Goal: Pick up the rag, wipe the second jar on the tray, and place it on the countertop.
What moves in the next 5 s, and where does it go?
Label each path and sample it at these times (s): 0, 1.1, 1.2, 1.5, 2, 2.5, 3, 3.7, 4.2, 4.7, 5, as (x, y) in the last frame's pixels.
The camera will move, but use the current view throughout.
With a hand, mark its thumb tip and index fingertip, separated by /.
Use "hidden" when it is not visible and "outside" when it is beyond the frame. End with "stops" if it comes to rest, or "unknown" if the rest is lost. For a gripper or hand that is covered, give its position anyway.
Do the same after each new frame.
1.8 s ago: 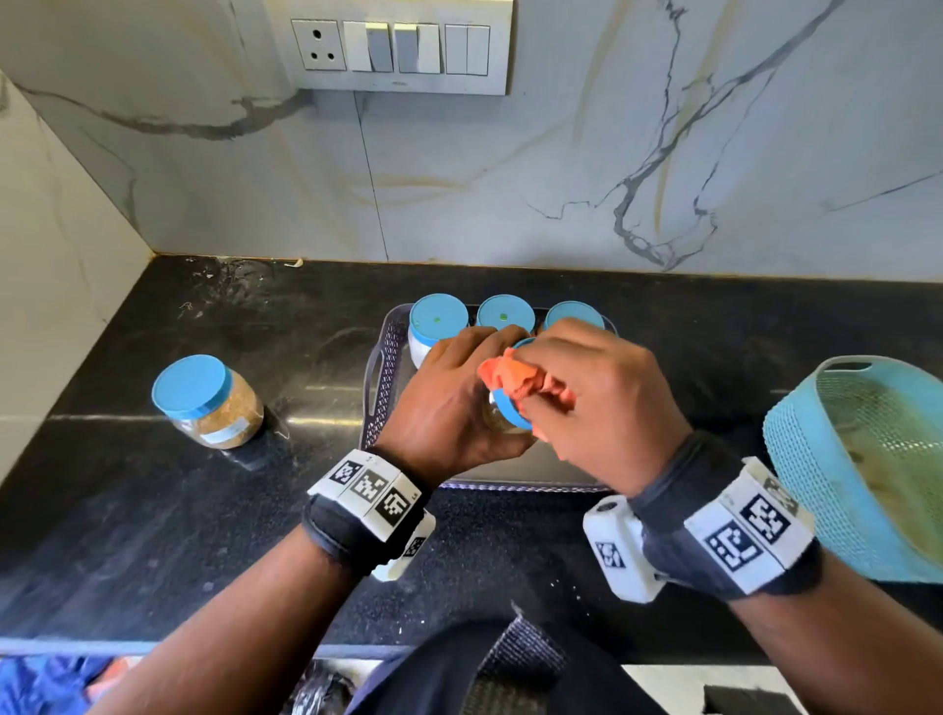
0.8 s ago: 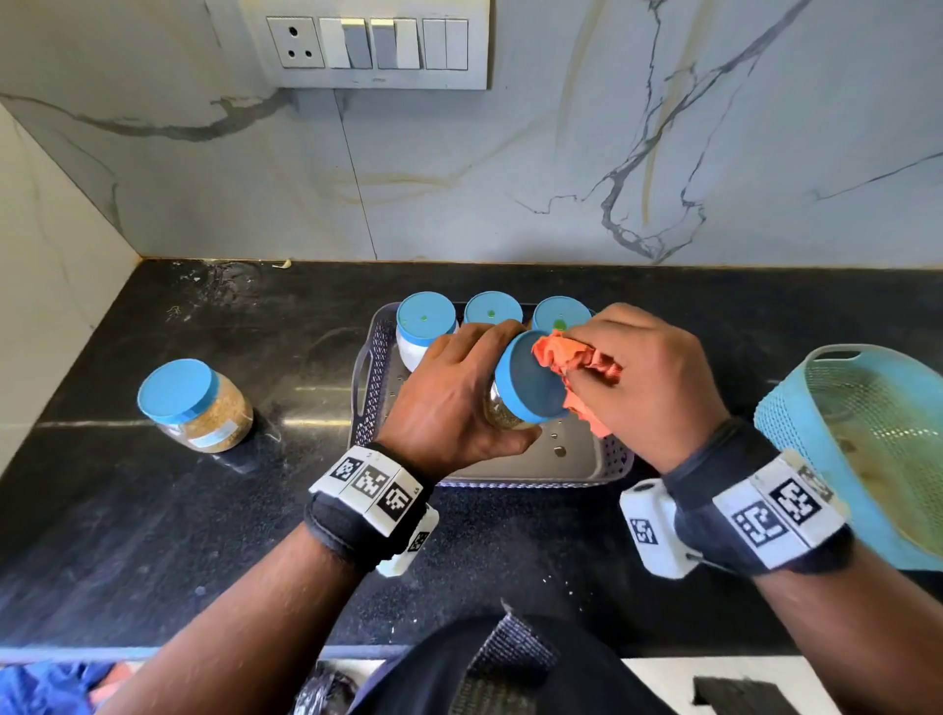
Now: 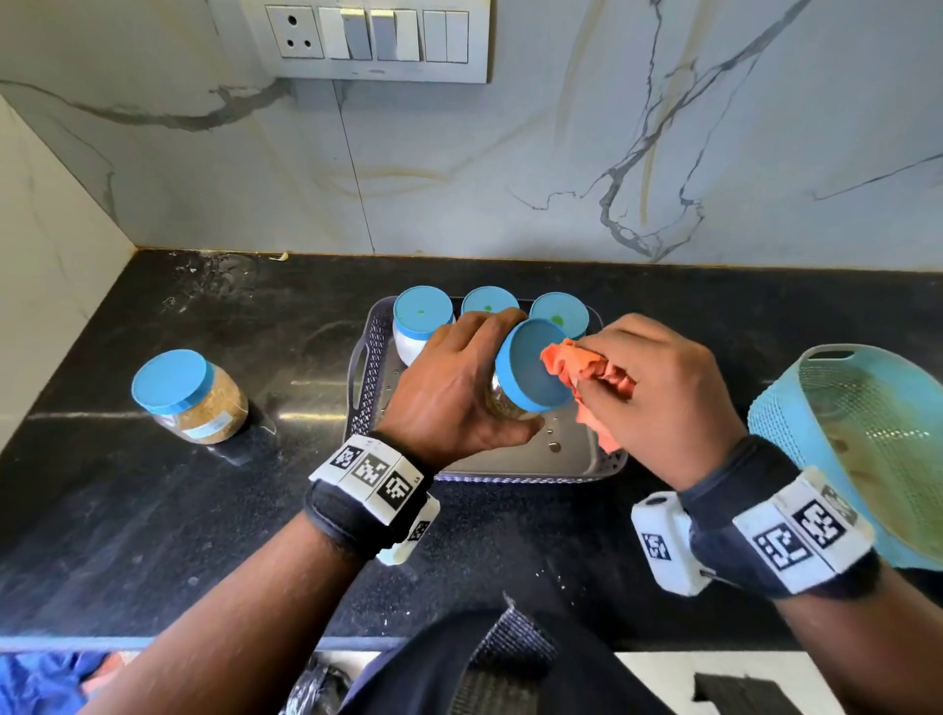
orange rag: (585, 380) (543, 407) (529, 396) (520, 340) (603, 309) (516, 314) (544, 319) (528, 346) (506, 382) (518, 394) (538, 354)
blue-lidded jar of tan powder: (523, 374) (505, 365) (504, 358) (494, 373) (484, 362) (493, 367) (490, 366) (474, 340) (475, 338) (481, 332) (491, 329)
left hand: (535, 423)/(518, 322) (525, 418)/(500, 313) (519, 415)/(496, 307) (511, 412)/(488, 316) (510, 381)/(472, 301) (502, 350)/(484, 305) (507, 356)/(485, 302) (481, 332)/(471, 291) (484, 311)/(473, 294) (483, 304)/(486, 292) (492, 298)/(496, 286)
right hand: (579, 376)/(571, 352) (531, 396)/(547, 404) (517, 382)/(533, 391) (515, 327)/(510, 311) (601, 299)/(589, 269) (542, 311)/(512, 285) (557, 307)/(535, 293) (534, 344)/(513, 325) (502, 384)/(498, 372) (519, 388)/(504, 377) (543, 337)/(525, 330)

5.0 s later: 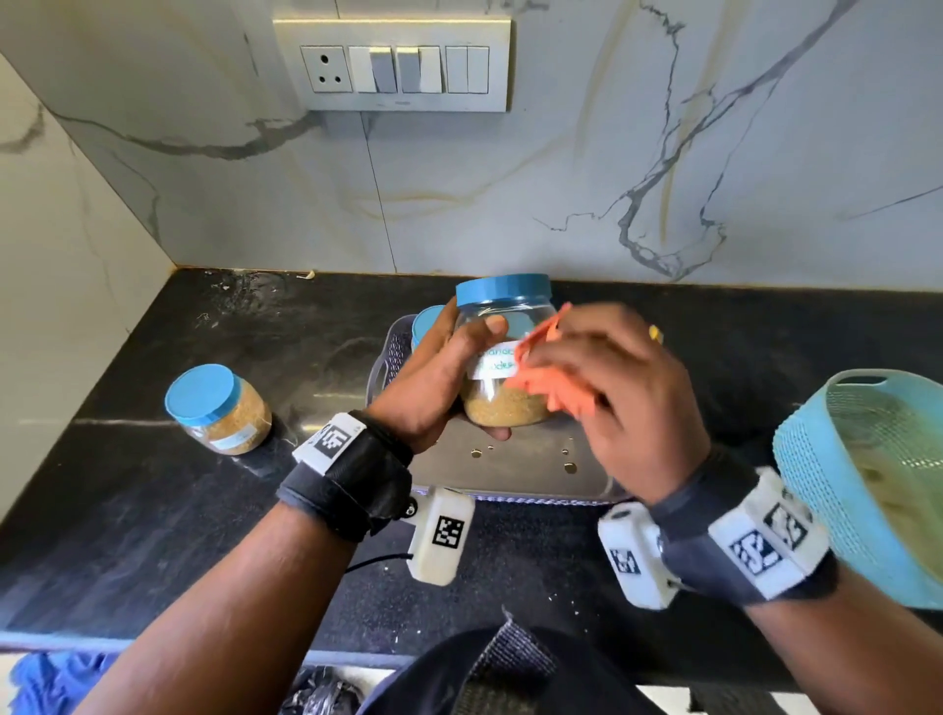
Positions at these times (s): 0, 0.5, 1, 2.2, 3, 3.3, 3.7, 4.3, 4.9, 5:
orange rag: (550, 377) (561, 403) (564, 422) (545, 375) (542, 365) (523, 425) (533, 397) (510, 396) (526, 390) (572, 315)
blue-lidded jar of tan powder: (504, 351) (510, 350) (513, 356) (501, 332) (510, 342) (506, 328) (496, 318) (501, 311) (497, 316) (509, 317)
left hand: (505, 321)/(511, 308) (508, 322)/(515, 310) (506, 334)/(518, 316) (486, 282)/(518, 296) (521, 306)/(520, 311) (497, 269)/(509, 295) (468, 273)/(524, 293) (468, 267)/(510, 288) (487, 281)/(504, 285) (496, 282)/(515, 280)
right hand: (554, 361)/(537, 353) (563, 404)/(546, 385) (558, 420)/(548, 401) (551, 369)/(528, 354) (546, 350)/(529, 344) (523, 423)/(511, 400) (529, 395)/(518, 375) (512, 387)/(496, 368) (525, 381)/(507, 363) (576, 304)/(544, 289)

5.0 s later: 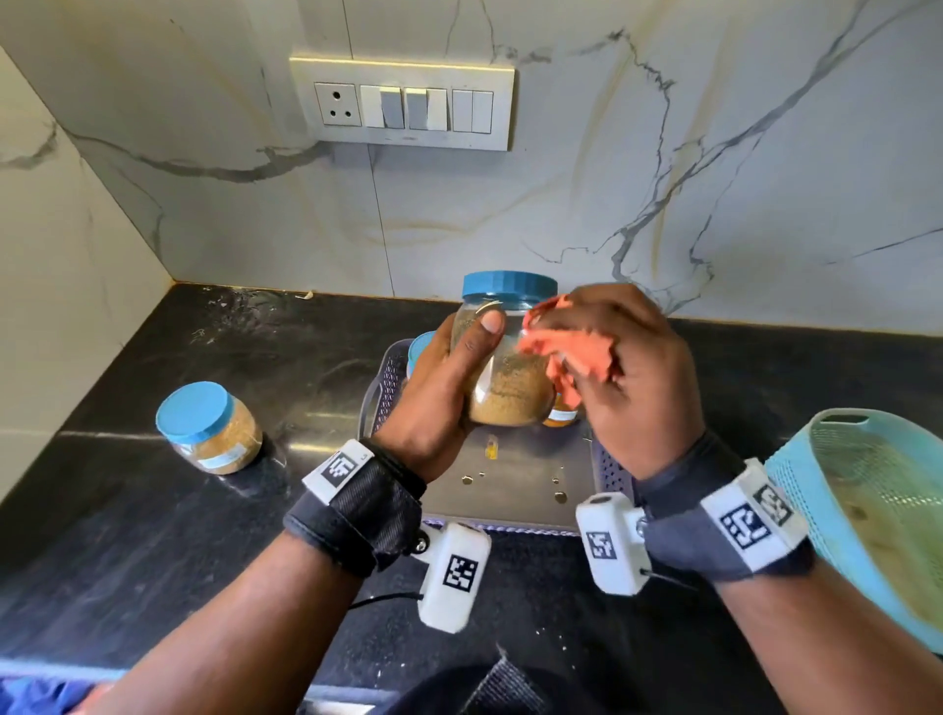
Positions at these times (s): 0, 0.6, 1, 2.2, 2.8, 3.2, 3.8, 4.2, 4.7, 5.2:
orange rag: (567, 349) (562, 368) (489, 443) (523, 424) (546, 363) (546, 370) (530, 401) (544, 395) (536, 422) (476, 453)
blue-lidded jar of tan powder: (505, 348) (505, 323) (510, 352) (487, 332) (506, 362) (502, 353) (489, 355) (490, 342) (493, 377) (364, 391)
left hand: (494, 315)/(512, 312) (495, 283)/(524, 288) (496, 332)/(504, 328) (438, 298)/(522, 319) (501, 327)/(512, 327) (474, 323)/(529, 324) (459, 326)/(523, 331) (458, 318)/(519, 318) (508, 340)/(507, 336) (358, 364)/(353, 335)
right hand: (571, 339)/(541, 324) (566, 346)/(538, 332) (497, 422)/(475, 420) (527, 407)/(503, 395) (558, 363)/(531, 339) (549, 365)/(529, 346) (534, 386)/(509, 373) (545, 392)/(527, 373) (536, 415)/(515, 403) (486, 451)/(454, 436)

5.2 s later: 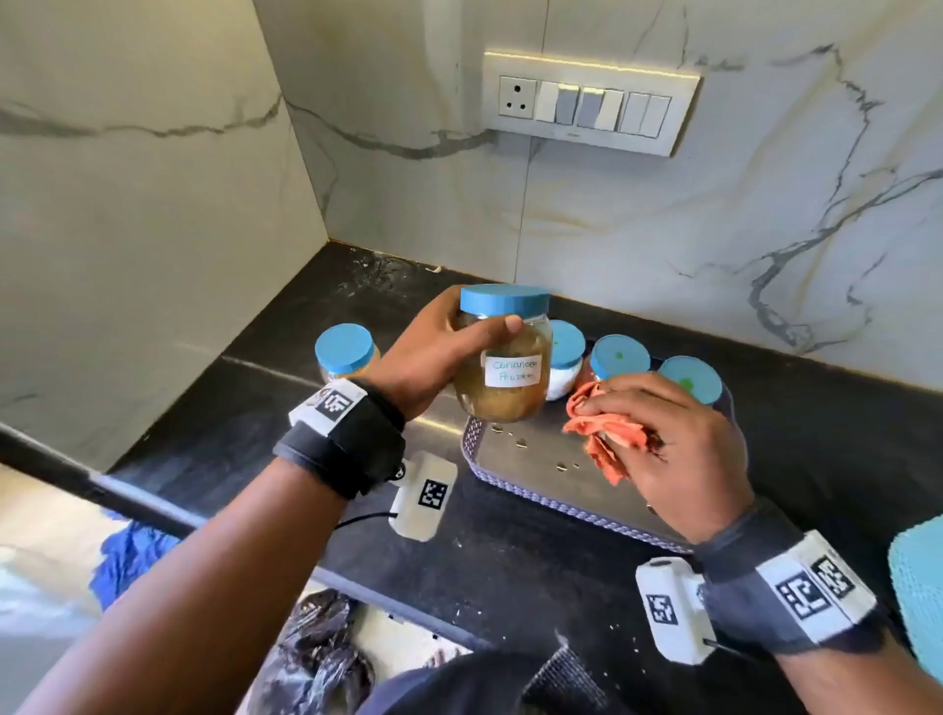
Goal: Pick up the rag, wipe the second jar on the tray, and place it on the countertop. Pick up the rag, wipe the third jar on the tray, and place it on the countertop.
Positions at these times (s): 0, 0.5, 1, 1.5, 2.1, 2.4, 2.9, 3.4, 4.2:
orange rag: (601, 431) (533, 413) (533, 422) (600, 449) (805, 493) (835, 472) (824, 462) (772, 444) (625, 364)
blue-lidded jar of tan powder: (504, 354) (249, 353) (281, 379) (273, 382) stops
blue-lidded jar of orange powder: (688, 385) (688, 385) (688, 385) (688, 385) (688, 385) (688, 385) (722, 385) (723, 382) (599, 391)
left hand: (520, 324)/(507, 301) (252, 347)/(245, 329) (278, 398)/(269, 354) (290, 391)/(283, 370) (679, 424)/(682, 339) (693, 416)/(716, 332) (734, 407)/(734, 323) (731, 391)/(688, 305) (617, 432)/(609, 344)
right hand: (609, 432)/(586, 409) (531, 415)/(514, 398) (523, 418)/(515, 400) (597, 444)/(581, 424) (797, 486)/(795, 462) (830, 460)/(827, 441) (820, 450)/(821, 433) (758, 427)/(760, 406) (644, 377)/(625, 335)

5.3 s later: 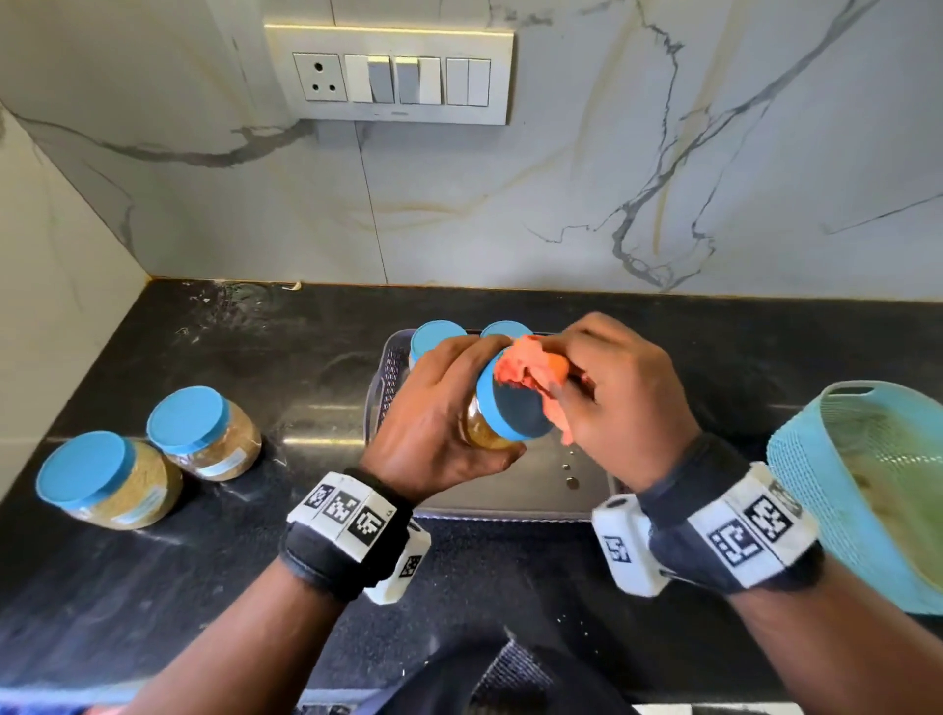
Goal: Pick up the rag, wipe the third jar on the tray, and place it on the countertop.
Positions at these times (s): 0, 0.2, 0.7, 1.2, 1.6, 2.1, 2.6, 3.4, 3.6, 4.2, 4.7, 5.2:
orange rag: (533, 374) (492, 433) (535, 372) (571, 405) (559, 435) (554, 359) (572, 369) (576, 403) (576, 400) (590, 421) (626, 406) (618, 418)
blue-lidded jar of orange powder: (504, 401) (482, 379) (508, 401) (521, 391) (523, 379) (526, 390) (531, 377) (537, 394) (536, 397) (552, 387) (557, 386) (561, 374)
left hand: (517, 450)/(505, 349) (514, 435)/(483, 333) (528, 439)/(517, 336) (547, 443)/(527, 338) (555, 442)/(529, 325) (539, 440)/(537, 328) (548, 433)/(531, 327) (558, 434)/(555, 343) (564, 436)/(564, 341) (573, 434)/(561, 342) (569, 439)/(559, 335) (587, 429)/(559, 326)
right hand: (556, 368)/(544, 354) (520, 436)/(491, 409) (564, 379)/(530, 348) (590, 414)/(560, 383) (591, 436)/(544, 412) (589, 365)/(546, 337) (592, 373)/(571, 346) (568, 382)/(559, 365) (574, 380)/(568, 369) (584, 396)/(582, 385) (618, 384)/(622, 376) (614, 400)/(609, 390)

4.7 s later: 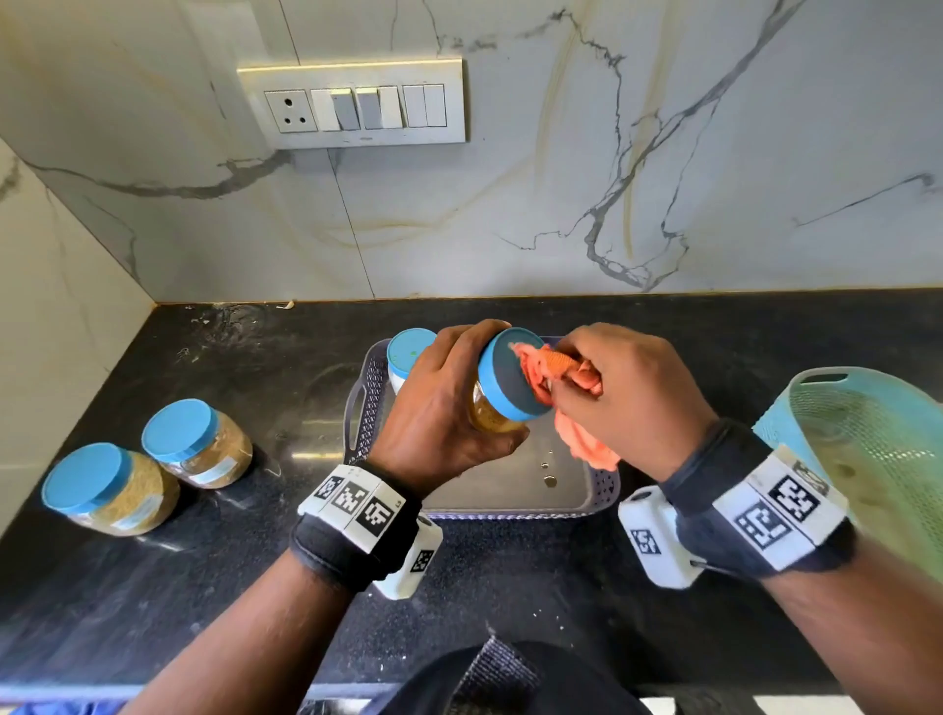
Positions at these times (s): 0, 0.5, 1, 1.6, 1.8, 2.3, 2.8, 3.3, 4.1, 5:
orange rag: (566, 395) (555, 407) (604, 365) (532, 416) (557, 348) (586, 350) (601, 370) (595, 397) (602, 412) (617, 387)
blue-lidded jar of orange powder: (510, 382) (513, 371) (520, 366) (508, 356) (519, 356) (532, 337) (532, 331) (554, 342) (550, 332) (567, 342)
left hand: (521, 431)/(504, 332) (535, 421)/(504, 324) (552, 368)/(490, 308) (508, 317)/(496, 321) (508, 314)/(503, 316) (523, 291)/(517, 287) (521, 281)/(525, 291) (572, 313)/(547, 297) (552, 286)/(541, 294) (585, 311)/(561, 302)
right hand: (555, 374)/(563, 368) (550, 389)/(546, 380) (601, 345)/(593, 323) (551, 398)/(520, 402) (582, 332)/(544, 328) (594, 340)/(573, 330) (603, 360)/(583, 355) (602, 366)/(574, 377) (602, 395)/(581, 403) (621, 362)/(594, 370)

